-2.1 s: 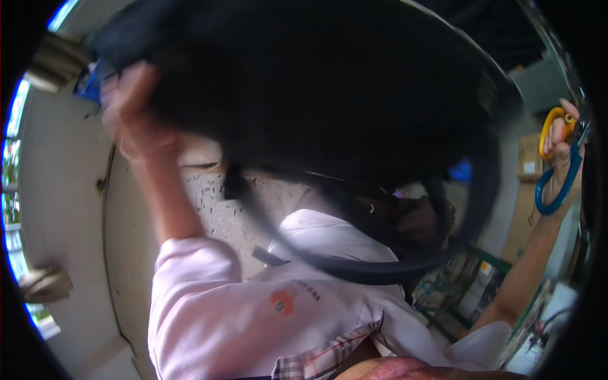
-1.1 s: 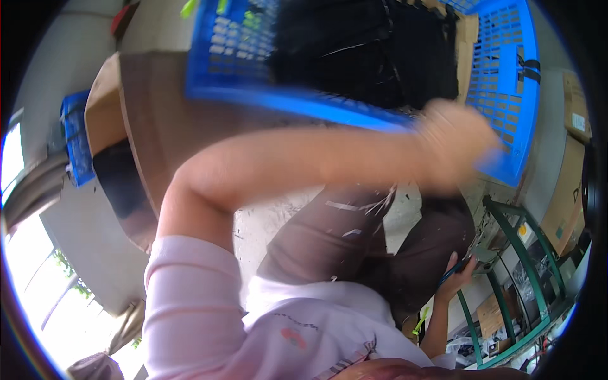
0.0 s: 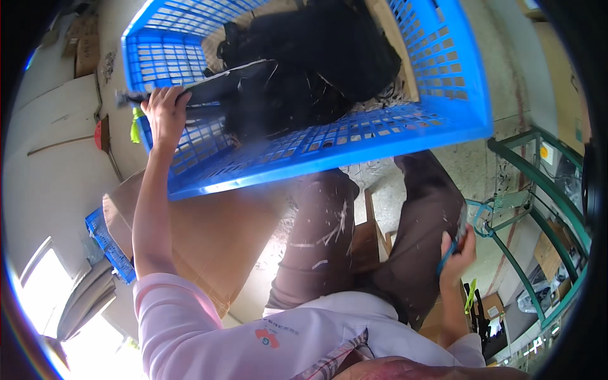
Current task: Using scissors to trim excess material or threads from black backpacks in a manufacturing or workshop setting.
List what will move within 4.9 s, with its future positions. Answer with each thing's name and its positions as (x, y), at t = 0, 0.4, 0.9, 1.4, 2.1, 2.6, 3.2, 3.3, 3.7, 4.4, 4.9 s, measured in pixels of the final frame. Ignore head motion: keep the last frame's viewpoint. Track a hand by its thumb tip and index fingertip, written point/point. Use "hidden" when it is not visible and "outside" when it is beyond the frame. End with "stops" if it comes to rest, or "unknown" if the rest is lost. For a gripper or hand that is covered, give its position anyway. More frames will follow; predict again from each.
scissors with blue and yellow handles: (456, 239) (481, 255) outside outside outside outside (443, 378) outside outside outside outside
black backpack: (261, 97) (197, 261) outside (342, 369) (339, 366) outside outside outside outside outside outside
left hand: (188, 94)/(182, 91) (91, 286)/(80, 274) outside (274, 361)/(277, 368) (269, 357)/(272, 364) (319, 378)/outside (228, 317)/(211, 283) (219, 324)/(199, 299) (217, 353)/(197, 341) (215, 343)/(200, 328) (220, 345)/(205, 332)
right hand: (448, 235)/(468, 224) (464, 253)/(504, 243) outside outside/(435, 377) outside outside/(429, 374) (417, 379)/(439, 367) outside/(447, 368) outside outside (406, 379)/outside

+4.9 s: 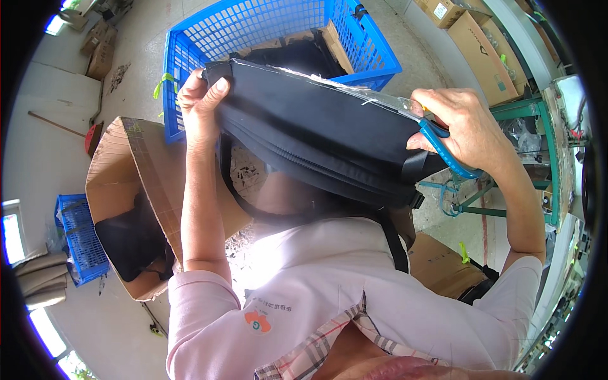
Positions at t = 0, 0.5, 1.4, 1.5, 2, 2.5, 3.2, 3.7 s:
scissors with blue and yellow handles: (419, 115) (406, 113) (399, 117) (403, 117) (405, 120) (402, 116) (443, 97) (442, 105)
black backpack: (318, 133) (316, 135) (311, 137) (312, 136) (328, 137) (332, 138) (375, 136) (370, 139)
left hand: (226, 81)/(221, 70) (233, 84)/(226, 67) (241, 87)/(231, 80) (246, 85)/(235, 79) (271, 87)/(260, 72) (282, 87)/(271, 73) (362, 75)/(354, 63) (364, 78)/(355, 66)
right hand: (411, 149)/(424, 113) (401, 150)/(416, 113) (390, 151)/(405, 115) (393, 155)/(407, 113) (395, 156)/(411, 119) (389, 152)/(406, 117) (428, 147)/(448, 93) (426, 142)/(449, 107)

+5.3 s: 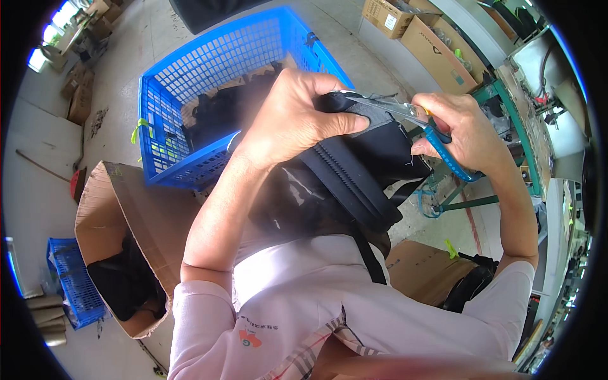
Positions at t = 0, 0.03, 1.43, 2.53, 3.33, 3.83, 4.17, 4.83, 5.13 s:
scissors with blue and yellow handles: (423, 119) (425, 120) (403, 167) (424, 120) (418, 120) (421, 125) (421, 132) (431, 143) (428, 149)
black backpack: (351, 161) (353, 163) (272, 121) (313, 168) (309, 170) (307, 173) (313, 176) (321, 181) (326, 183)
left hand: (363, 125)/(355, 114) (364, 125)/(356, 114) (240, 19)/(231, 42) (317, 134)/(313, 113) (314, 140)/(312, 115) (321, 146)/(317, 126) (332, 153)/(329, 133) (352, 167)/(348, 149) (356, 168)/(354, 153)
right hand: (412, 154)/(422, 115) (414, 154)/(422, 115) (400, 177)/(396, 159) (411, 163)/(416, 107) (410, 163)/(416, 117) (415, 164)/(424, 122) (416, 171)/(423, 126) (427, 170)/(431, 131) (425, 178)/(430, 137)

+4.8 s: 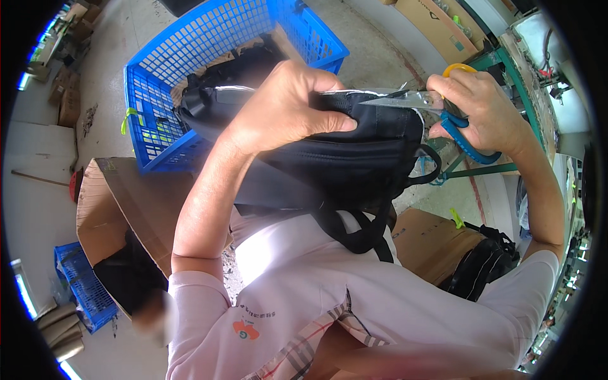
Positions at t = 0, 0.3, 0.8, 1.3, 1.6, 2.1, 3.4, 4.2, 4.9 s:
scissors with blue and yellow handles: (438, 106) (435, 113) (432, 110) (400, 87) (403, 90) (422, 89) (414, 100) (406, 99) (388, 94)
black backpack: (318, 152) (324, 154) (326, 153) (319, 151) (307, 153) (310, 150) (305, 154) (301, 154) (298, 155)
left hand: (352, 134)/(346, 114) (356, 135)/(353, 118) (358, 132)/(352, 119) (307, 126)/(304, 95) (209, 128)/(203, 117) (180, 112)/(179, 106) (186, 115)/(188, 111) stops
right hand: (435, 137)/(438, 94) (432, 145)/(437, 100) (428, 136)/(436, 98) (381, 117)/(376, 86) (387, 115)/(384, 90) (425, 140)/(413, 77) (415, 142)/(414, 91) (409, 137)/(408, 87) (391, 134)/(391, 86)

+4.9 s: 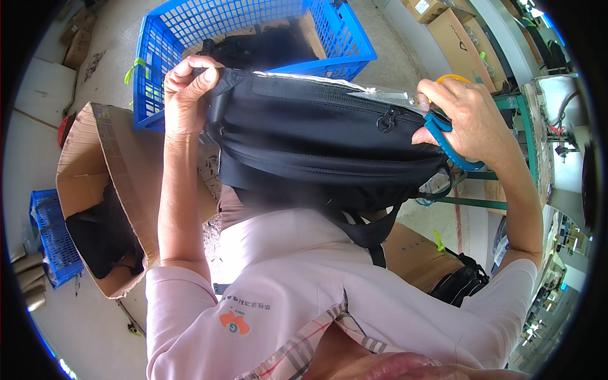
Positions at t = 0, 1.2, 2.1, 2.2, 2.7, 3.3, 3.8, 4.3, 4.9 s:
scissors with blue and yellow handles: (425, 107) (401, 105) (386, 104) (379, 100) (359, 96) (364, 110) (353, 106) (374, 101) (374, 51)
black backpack: (323, 142) (317, 143) (309, 147) (308, 146) (309, 146) (314, 150) (312, 153) (303, 157) (58, 268)
left hand: (211, 74)/(212, 69) (214, 78)/(214, 73) (226, 81)/(222, 73) (224, 83)/(221, 75) (228, 83)/(226, 74) (244, 83)/(240, 76) (254, 85)/(248, 78) (259, 117)/(245, 86) (63, 341)/(62, 334)
right hand: (417, 145)/(428, 101) (397, 141)/(406, 99) (387, 148)/(396, 101) (377, 145)/(389, 96) (358, 139)/(373, 94) (355, 150)/(368, 109) (346, 144)/(357, 101) (367, 132)/(361, 97) (355, 61)/(354, 40)

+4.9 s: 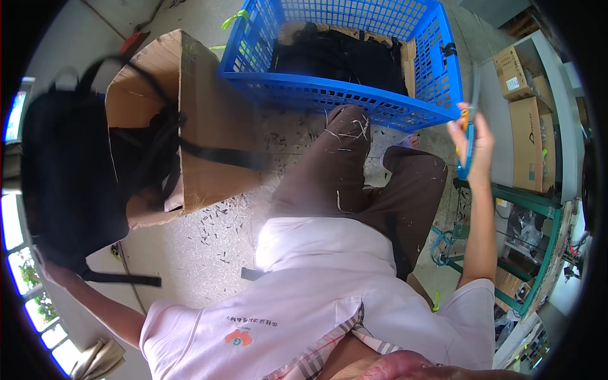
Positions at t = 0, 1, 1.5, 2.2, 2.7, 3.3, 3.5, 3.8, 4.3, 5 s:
scissors with blue and yellow handles: (469, 123) (436, 204) (436, 207) (512, 151) (466, 165) (464, 209) (463, 209) (458, 206) (452, 193) (447, 173)
black backpack: (72, 176) hidden hidden (141, 168) stops
black backpack: (340, 59) (348, 77) (360, 66) (478, 36) (433, 148) (440, 147) (441, 148) (436, 150) (424, 145) (408, 139)
left hand: (49, 250)/(50, 241) (348, 95)/(346, 100) (347, 71)/(345, 68) outside (374, 18)/outside outside outside outside outside/(349, 2) (356, 14)/(353, 18)
right hand: (451, 124)/(458, 105) (425, 200)/(440, 192) (422, 202)/(438, 195) (481, 140)/(512, 126) (437, 177)/(450, 154) (437, 232)/(469, 194) (440, 229)/(467, 200) (437, 224)/(462, 203) (430, 212)/(455, 196) (424, 194)/(451, 174)

